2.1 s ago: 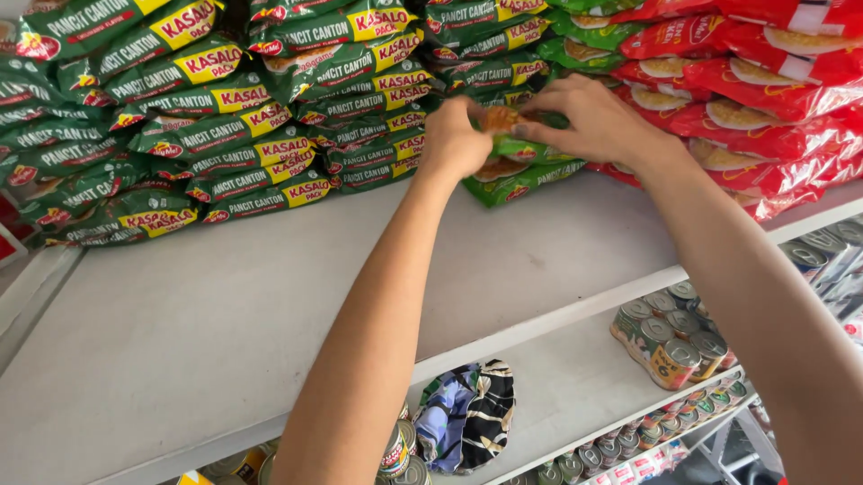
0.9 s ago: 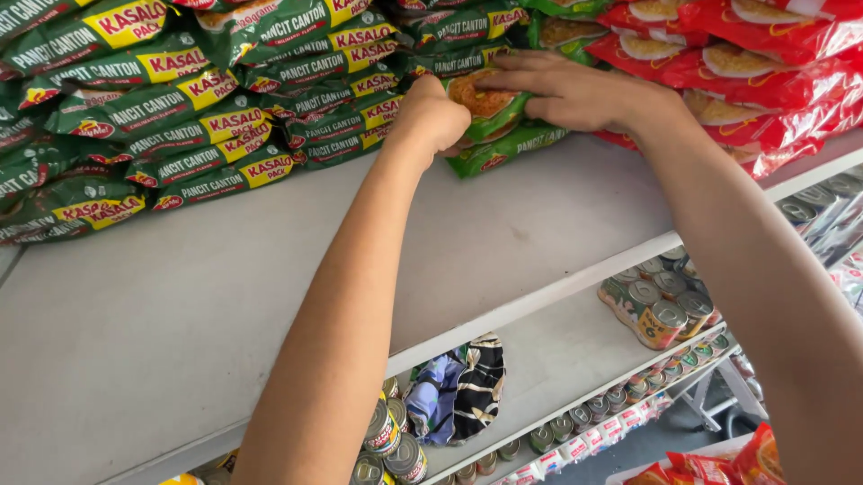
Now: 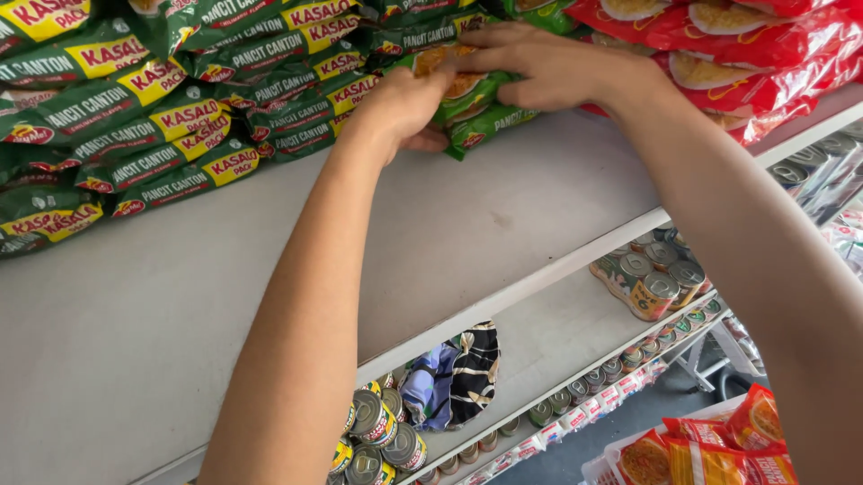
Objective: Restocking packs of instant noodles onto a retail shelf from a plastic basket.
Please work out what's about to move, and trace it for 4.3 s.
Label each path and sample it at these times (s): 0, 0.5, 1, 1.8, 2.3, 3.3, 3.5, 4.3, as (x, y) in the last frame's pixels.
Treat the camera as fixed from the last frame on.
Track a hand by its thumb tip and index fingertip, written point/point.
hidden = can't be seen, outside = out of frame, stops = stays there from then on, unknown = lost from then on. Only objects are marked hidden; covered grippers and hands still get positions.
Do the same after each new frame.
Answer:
green instant noodle pack: (461, 84) (421, 39) stops
left hand: (451, 49)/(449, 71) (387, 81)/(392, 65) outside outside outside outside (813, 460)/(808, 458) (674, 432)/(709, 419)
right hand: (506, 96)/(451, 64) (578, 146)/(531, 68) outside outside outside outside outside (856, 475)/(833, 464)

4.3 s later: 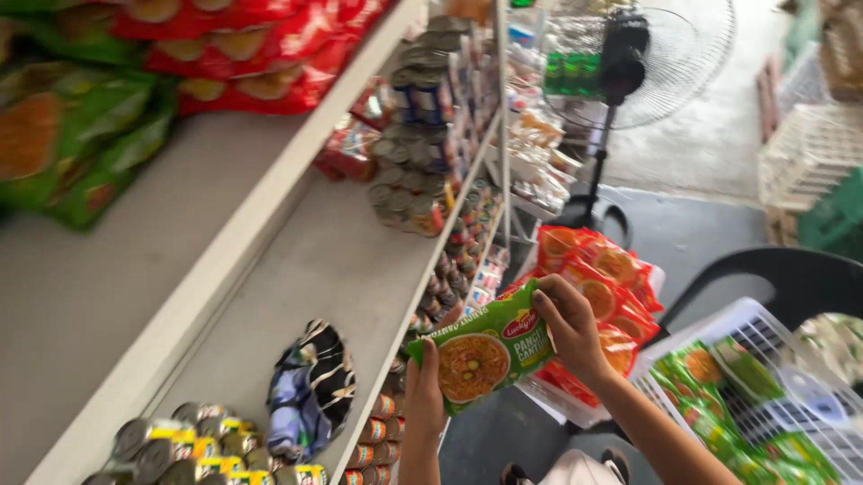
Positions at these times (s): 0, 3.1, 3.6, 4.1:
green instant noodle pack: (483, 353) outside outside outside
left hand: (427, 339)/(455, 315) outside outside outside
right hand: (537, 296)/(528, 297) (32, 60)/(43, 58) outside (16, 156)/outside

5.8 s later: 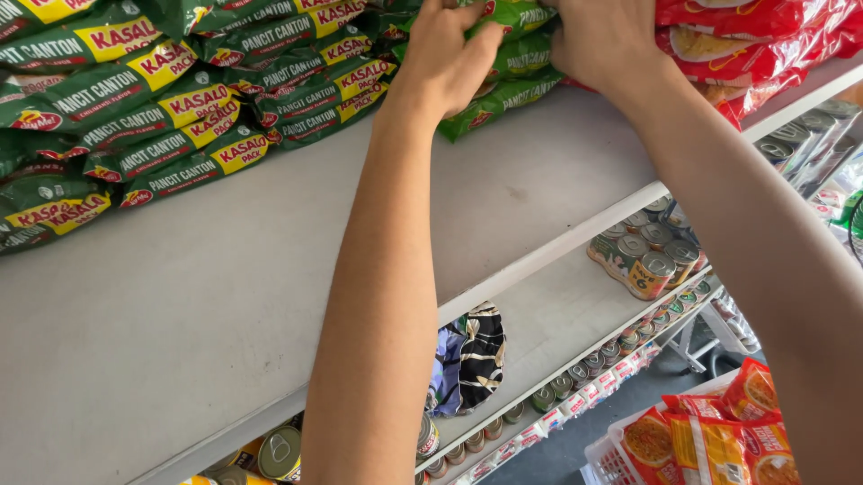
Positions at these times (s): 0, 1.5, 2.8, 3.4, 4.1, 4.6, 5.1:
green instant noodle pack: (506, 18) (628, 28) stops
left hand: (488, 32)/(481, 1) (427, 73)/(416, 59) outside outside outside outside outside
right hand: (567, 32)/(543, 6) (597, 108)/(589, 18) outside outside outside outside outside

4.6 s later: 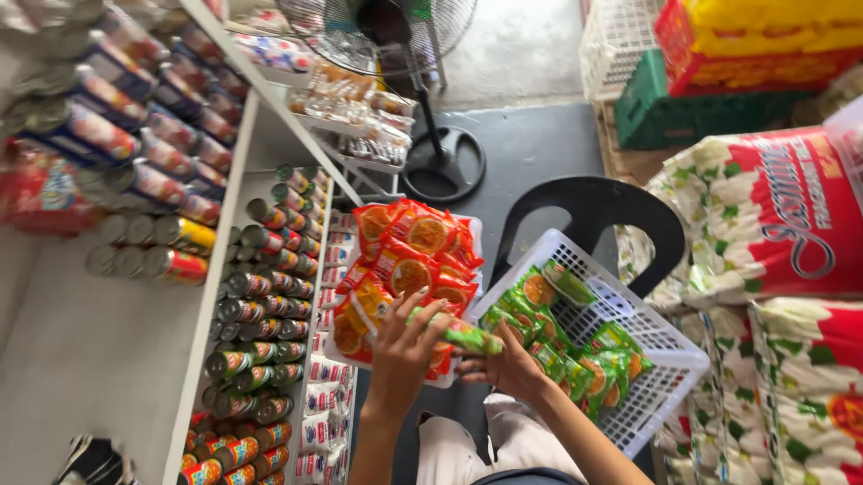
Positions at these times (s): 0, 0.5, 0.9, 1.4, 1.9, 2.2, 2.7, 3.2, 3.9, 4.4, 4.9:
green instant noodle pack: (458, 333) (380, 384) (206, 463) outside outside outside outside stops
green instant noodle pack: hidden hidden hidden hidden hidden hidden hidden hidden (557, 358) (526, 355) (549, 327)
left hand: (438, 338)/(448, 315) (346, 445)/(327, 404) outside outside outside outside outside outside (538, 345)/(537, 321) (529, 393)/(527, 362) (536, 325)/(522, 316)
right hand: (504, 321)/(462, 335) (414, 365)/(390, 340) (238, 367)/(222, 356) outside outside outside outside (94, 307)/(77, 291) (570, 297)/(565, 291) (536, 359)/(543, 346) (553, 332)/(555, 323)

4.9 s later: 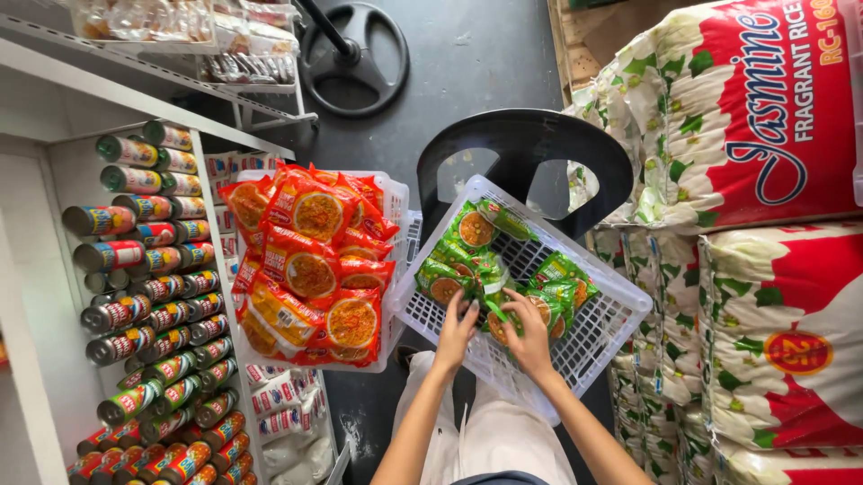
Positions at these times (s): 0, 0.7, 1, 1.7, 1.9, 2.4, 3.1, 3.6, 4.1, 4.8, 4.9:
green instant noodle pack: (496, 310) (399, 450) outside outside outside hidden hidden hidden hidden hidden hidden
left hand: (479, 311)/(465, 292) (327, 429)/(361, 398) outside outside outside unknown
right hand: (500, 321)/(502, 309) (477, 410)/(453, 378) outside/(371, 481) outside outside unknown

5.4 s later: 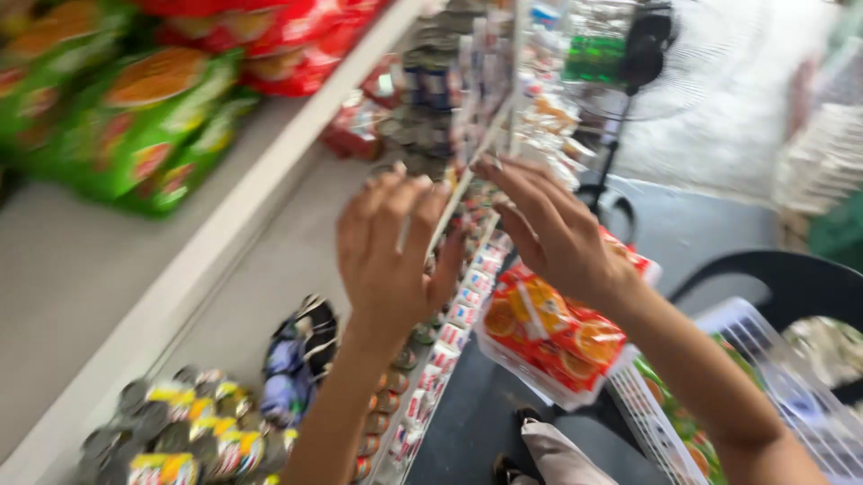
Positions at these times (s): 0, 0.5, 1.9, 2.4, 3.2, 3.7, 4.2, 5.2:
green instant noodle pack: hidden hidden (710, 400) (741, 354) (717, 400) (678, 387) (563, 351) (407, 361)
left hand: (462, 228)/(443, 187) (689, 380)/(694, 348) (700, 394)/(687, 394) (715, 344)/(709, 315) (659, 349)/(649, 354) (622, 355)/(616, 358) (518, 348)/(519, 339) (308, 482)/(279, 394)
right hand: (497, 211)/(492, 168) (728, 387)/(728, 365) (708, 413)/(730, 411) (803, 375)/(796, 362) (792, 424)/(756, 403) (763, 402)/(727, 392) (617, 349)/(608, 335) (431, 337)/(389, 256)

